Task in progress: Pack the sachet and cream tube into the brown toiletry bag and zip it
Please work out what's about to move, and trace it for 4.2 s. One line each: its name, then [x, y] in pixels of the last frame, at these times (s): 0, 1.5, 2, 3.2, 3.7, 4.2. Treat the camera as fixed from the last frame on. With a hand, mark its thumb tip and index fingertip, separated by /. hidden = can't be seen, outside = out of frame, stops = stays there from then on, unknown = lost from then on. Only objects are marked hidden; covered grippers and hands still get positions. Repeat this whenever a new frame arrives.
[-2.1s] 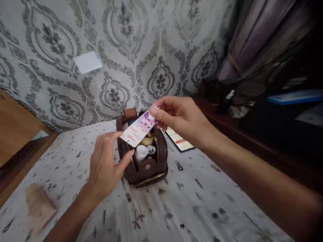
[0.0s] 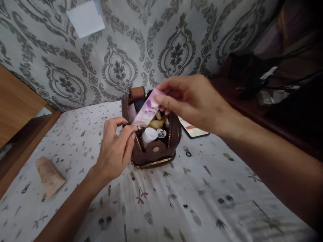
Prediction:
pink and white sachet tube: [148, 110] [142, 128] [143, 126] stops
peach cream tube: [49, 176] [49, 176] [49, 176] hidden [48, 177] [69, 166]
left hand: [132, 134]/[139, 128] [133, 136]/[140, 125] [120, 136]/[124, 124] [50, 165]/[50, 156] [48, 168]/[38, 169] [70, 162]/[72, 159]
right hand: [149, 100]/[155, 102] [145, 125]/[146, 131] [147, 111]/[149, 122] [139, 113]/[141, 124] [93, 182]/[91, 187] [92, 183]/[97, 177]

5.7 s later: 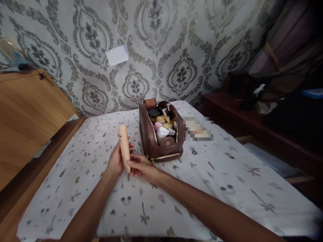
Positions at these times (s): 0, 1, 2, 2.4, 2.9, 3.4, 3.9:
peach cream tube: [125, 149] [126, 149] [171, 127] [200, 128] [206, 130] [170, 119] [155, 114]
left hand: [123, 140]/[129, 139] [120, 139]/[128, 136] [152, 118]/[154, 120] [151, 124]/[157, 122] [150, 123]/[153, 123] stops
right hand: [126, 162]/[124, 160] [129, 156]/[129, 163] [184, 149]/[169, 141] [210, 148]/[194, 140] [222, 145]/[204, 143] [170, 121]/[173, 120] [152, 117]/[157, 113]

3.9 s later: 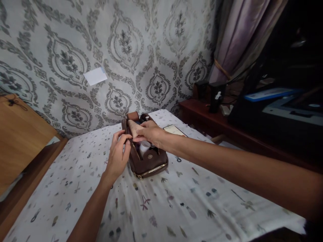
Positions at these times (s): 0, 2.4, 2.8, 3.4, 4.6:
left hand: [128, 140]/[133, 138] [127, 114]/[129, 116] [127, 110]/[126, 109] [129, 111]/[127, 110] [133, 120]/[135, 116]
right hand: [132, 133]/[136, 128] [138, 106]/[139, 114] [135, 105]/[135, 106] [135, 106]/[137, 105] [139, 121]/[136, 120]

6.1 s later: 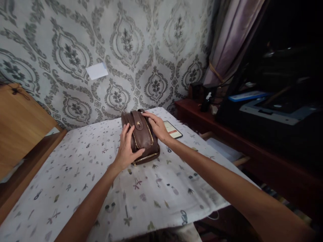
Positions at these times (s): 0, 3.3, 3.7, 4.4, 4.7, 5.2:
right hand: [147, 117]/[141, 114] [137, 156]/[126, 149] [137, 157]/[126, 149] [137, 158]/[126, 148] [137, 158]/[126, 148] [150, 137]/[153, 123]

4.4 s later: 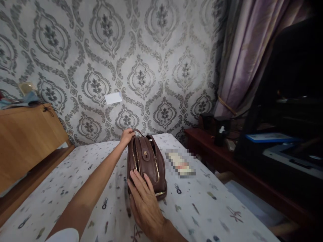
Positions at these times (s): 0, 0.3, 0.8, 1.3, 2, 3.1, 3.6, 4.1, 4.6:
left hand: [135, 133]/[134, 135] [135, 133]/[135, 134] [145, 136]/[144, 136] [147, 133]/[143, 133] [144, 130]/[142, 130] [145, 131]/[142, 130] [142, 137]/[148, 136] [144, 141]/[147, 143] [146, 136]/[148, 138]
right hand: [137, 196]/[127, 181] [138, 196]/[127, 181] [155, 171]/[158, 156] [153, 172]/[156, 156] [152, 173]/[156, 156] [149, 143]/[148, 143] [152, 145]/[147, 140] stops

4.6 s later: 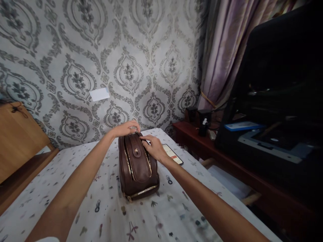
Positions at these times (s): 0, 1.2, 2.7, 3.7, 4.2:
left hand: [137, 132]/[139, 134] [133, 137]/[139, 140] [136, 131]/[132, 131] stops
right hand: [143, 141]/[138, 138] [145, 134]/[143, 137] [141, 155]/[141, 146] [134, 148]/[137, 139] [133, 149]/[136, 140]

